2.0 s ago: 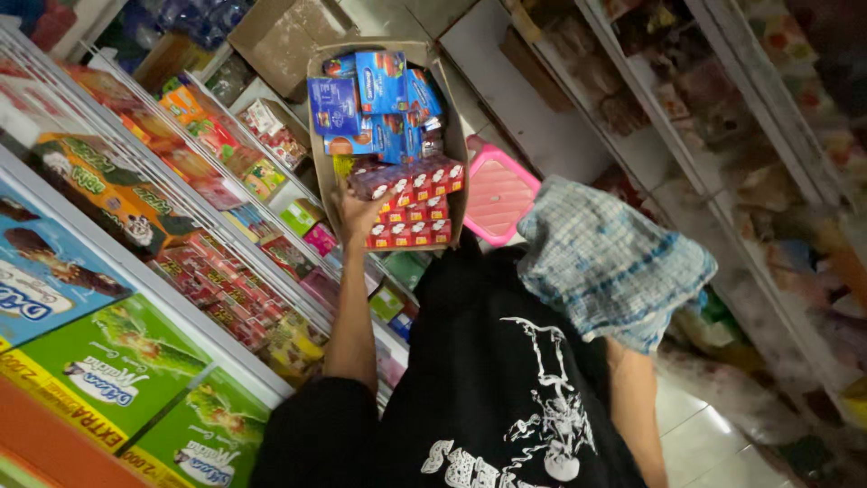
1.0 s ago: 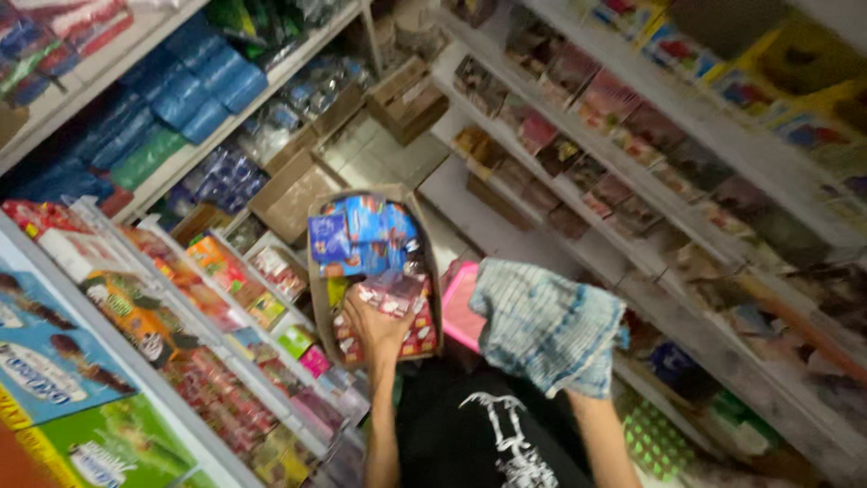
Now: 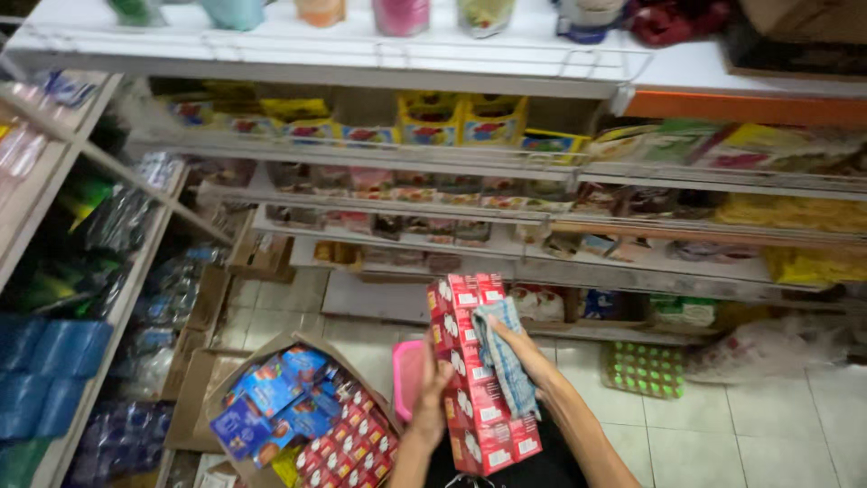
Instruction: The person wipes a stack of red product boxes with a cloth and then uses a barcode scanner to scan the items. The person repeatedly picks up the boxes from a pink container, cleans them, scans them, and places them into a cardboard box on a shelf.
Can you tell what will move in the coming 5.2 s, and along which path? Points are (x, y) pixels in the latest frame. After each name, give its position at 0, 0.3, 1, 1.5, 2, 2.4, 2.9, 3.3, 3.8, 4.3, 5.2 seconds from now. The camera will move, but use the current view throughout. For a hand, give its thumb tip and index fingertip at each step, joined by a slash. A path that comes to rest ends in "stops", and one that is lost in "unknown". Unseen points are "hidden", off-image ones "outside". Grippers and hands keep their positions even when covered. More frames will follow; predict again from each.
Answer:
wrapped pack of red tea boxes: (481, 373) (488, 346) (645, 326) (656, 339) (696, 394) (676, 397) (681, 361) (635, 363) (621, 378) (670, 393) (695, 365)
blue and white checked cloth: (504, 355) (524, 322) (713, 265) (759, 228) (784, 275) (784, 282) (770, 291) (766, 289) (745, 302) (717, 303) (740, 258)
left hand: (453, 366)/(431, 330) (451, 342)/(486, 327) (606, 301)/(636, 286) (617, 303)/(637, 291) (641, 349)/(632, 305) (615, 317)/(636, 306) (652, 316)/(677, 311) (608, 319)/(621, 302) (592, 323)/(611, 314) (613, 321)/(639, 312) (638, 304)/(685, 296)
right hand: (493, 320)/(481, 324) (520, 303)/(507, 293) (703, 263)/(725, 201) (732, 226)/(729, 195) (753, 289)/(766, 256) (749, 291)/(758, 250) (765, 258)/(765, 256) (752, 265)/(754, 257) (719, 282)/(731, 264) (697, 297)/(700, 256) (704, 239)/(706, 213)

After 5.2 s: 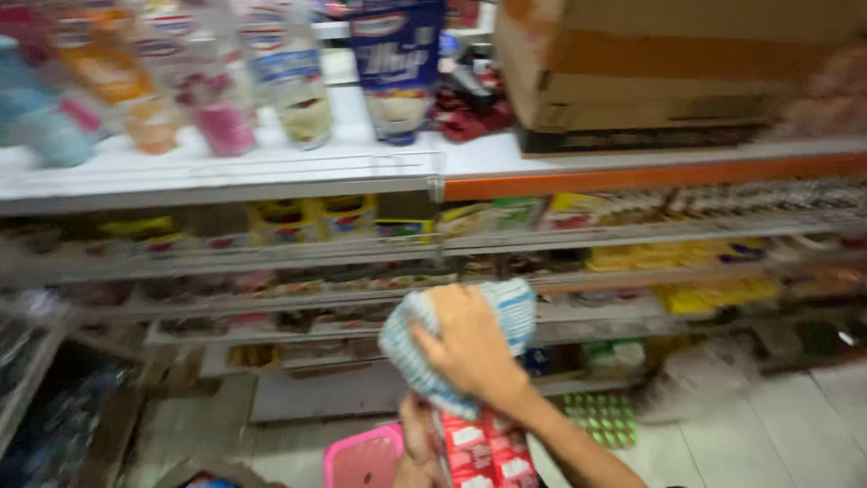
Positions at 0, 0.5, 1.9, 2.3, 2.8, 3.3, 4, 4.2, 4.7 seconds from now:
wrapped pack of red tea boxes: (481, 441) (498, 418) (418, 391) (474, 469) (401, 355) (433, 399) (432, 374) (439, 335) (389, 397)
blue and white checked cloth: (454, 336) (532, 346) (458, 385) (447, 360) (442, 381) (476, 402) (477, 398) (481, 367) (446, 371)
left hand: (423, 387)/(468, 369) (466, 373)/(503, 368) (411, 404)/(374, 364) (455, 422)/(426, 378) (403, 382)/(374, 350) (407, 412)/(381, 366) (417, 388)/(408, 350) (443, 386)/(383, 328) (381, 433)/(401, 388)
right hand: (412, 327)/(423, 299) (532, 323)/(526, 297) (450, 382)/(450, 349) (425, 386)/(412, 331) (427, 437)/(429, 372) (452, 381)/(435, 329) (462, 394)/(453, 336) (463, 356)/(471, 307) (434, 390)/(454, 314)

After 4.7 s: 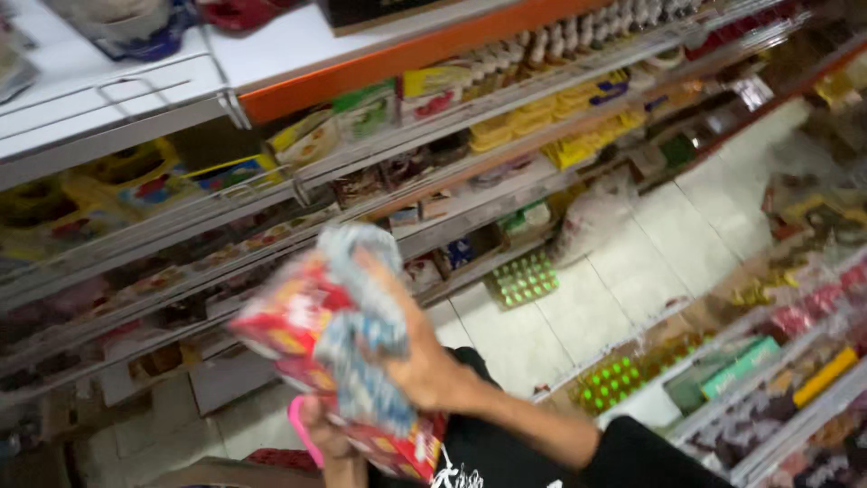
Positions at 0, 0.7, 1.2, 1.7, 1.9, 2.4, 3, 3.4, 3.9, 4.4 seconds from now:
wrapped pack of red tea boxes: (325, 359) (417, 320) (467, 398) (285, 337) (382, 325) (439, 354) (346, 310) (324, 283) (369, 287) (469, 355)
blue and white checked cloth: (363, 328) (457, 339) (426, 287) (381, 376) (429, 304) (419, 236) (451, 309) (398, 313) (450, 324) (511, 274)
left hand: (325, 398)/(338, 346) (400, 346)/(423, 311) (410, 361)/(442, 328) (274, 384)/(295, 334) (380, 375)/(351, 320) (397, 361)/(432, 309) (311, 335)/(333, 291) (350, 320)/(322, 295) (359, 319)/(315, 290) (433, 357)/(389, 303)
right hand: (354, 352)/(359, 264) (461, 332)/(484, 271) (426, 265)/(421, 239) (391, 431)/(358, 351) (427, 335)/(413, 327) (444, 247)/(427, 214) (471, 337)/(445, 320) (392, 334)/(382, 277) (444, 354)/(422, 292) (524, 277)/(502, 276)

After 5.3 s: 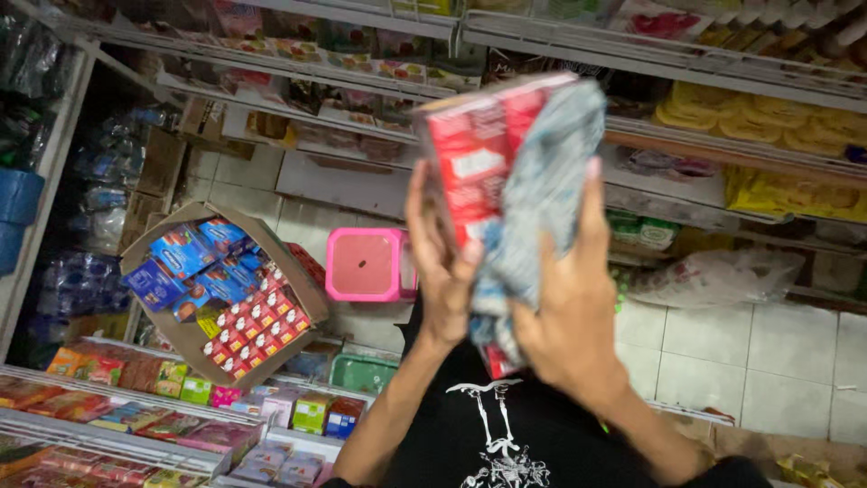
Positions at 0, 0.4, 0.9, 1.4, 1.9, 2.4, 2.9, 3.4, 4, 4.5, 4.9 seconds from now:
wrapped pack of red tea boxes: (481, 190) (406, 139) (495, 166) (457, 242) (458, 234) (428, 170) (468, 151) (459, 120) (437, 144) (398, 141) (352, 128)
blue and white checked cloth: (539, 217) (513, 235) (656, 251) (583, 268) outside outside stops
black handheld barcode scanner: hidden hidden hidden hidden outside outside outside outside outside (632, 112) (489, 208)
left hand: (482, 242)/(418, 161) (395, 191)/(355, 158) (418, 200)/(454, 157) (405, 253)/(425, 211) (409, 237)/(433, 192) (377, 173)/(400, 124) (417, 159)/(448, 112) (438, 156)/(474, 102) (416, 162)/(445, 94) (369, 190)/(370, 116) (349, 195)/(305, 122)
right hand: (515, 280)/(528, 200) (471, 307)/(479, 287) (533, 288)/(550, 264) (632, 256)/(636, 234) (458, 60)/outside outside outside outside outside (563, 161)/(564, 155) (449, 257)/(470, 201)

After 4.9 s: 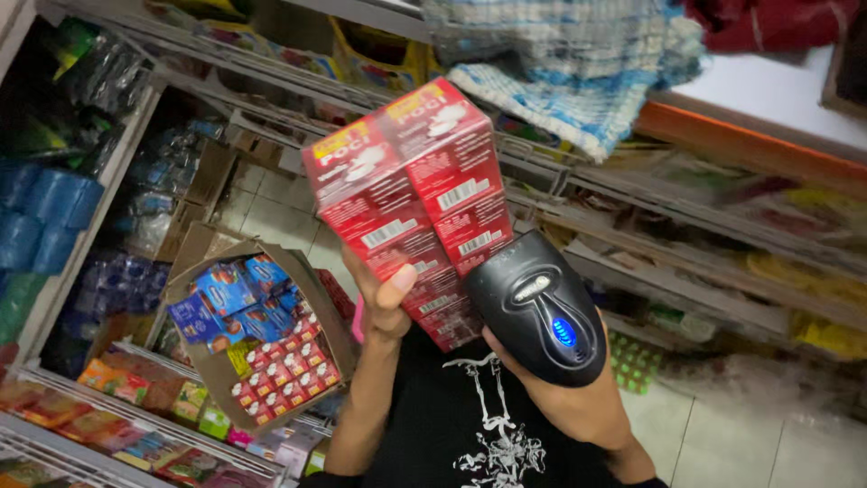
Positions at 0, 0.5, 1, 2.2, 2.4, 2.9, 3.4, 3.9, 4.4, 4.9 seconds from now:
wrapped pack of red tea boxes: (413, 217) (407, 239) (395, 235) (396, 234) (390, 239) (380, 223) (375, 220) (379, 219) (370, 214) (396, 222)
black handheld barcode scanner: (539, 309) (513, 306) (472, 321) (463, 343) (473, 337) (504, 317) (491, 324) (473, 348) (498, 330) (484, 373)
left hand: (403, 278)/(371, 207) (399, 283)/(362, 216) (385, 276)/(354, 213) (365, 266)/(352, 220) (362, 266)/(347, 222) (345, 249)/(338, 205) (335, 244)/(336, 204) (339, 241)/(340, 201) (318, 233)/(350, 201) (341, 238)/(374, 204)
right hand: (493, 351)/(519, 298) (474, 341)/(476, 306) (447, 362)/(451, 326) (446, 382)/(451, 367) (452, 375)/(457, 360) (479, 344)/(484, 332) (471, 352)/(477, 336) (458, 382)/(465, 360) (479, 357)/(488, 347) (480, 408)/(478, 377)

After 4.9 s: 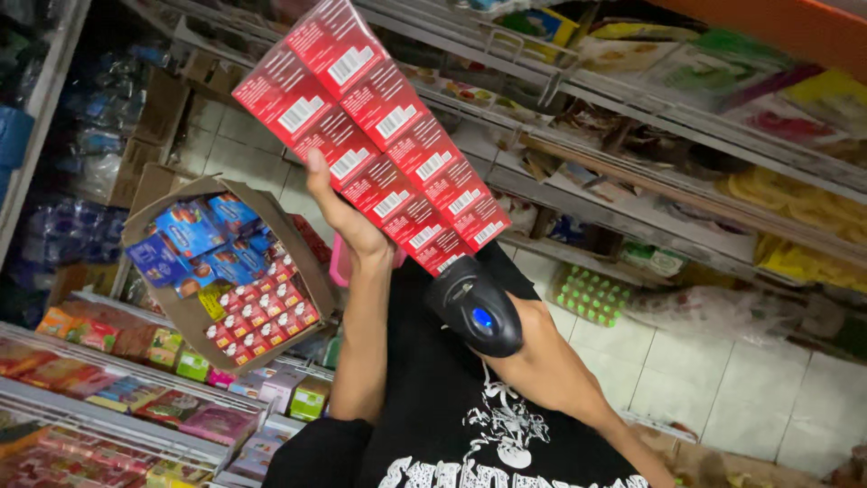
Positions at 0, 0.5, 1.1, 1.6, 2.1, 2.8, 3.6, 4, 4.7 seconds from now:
wrapped pack of red tea boxes: (373, 140) (400, 145) (437, 163) (448, 209) (629, 221) outside outside outside outside
black handheld barcode scanner: (474, 308) (551, 298) (517, 340) (633, 274) (722, 281) outside outside outside outside
left hand: (306, 158)/(345, 116) (332, 153)/(376, 115) (374, 167)/(413, 133) (372, 193)/(404, 149) (606, 264)/(612, 172) outside outside unknown
right hand: (470, 343)/(467, 312) (532, 326)/(542, 314) (519, 378)/(517, 348) (597, 296)/(591, 272) (728, 361)/(670, 283) outside outside outside outside

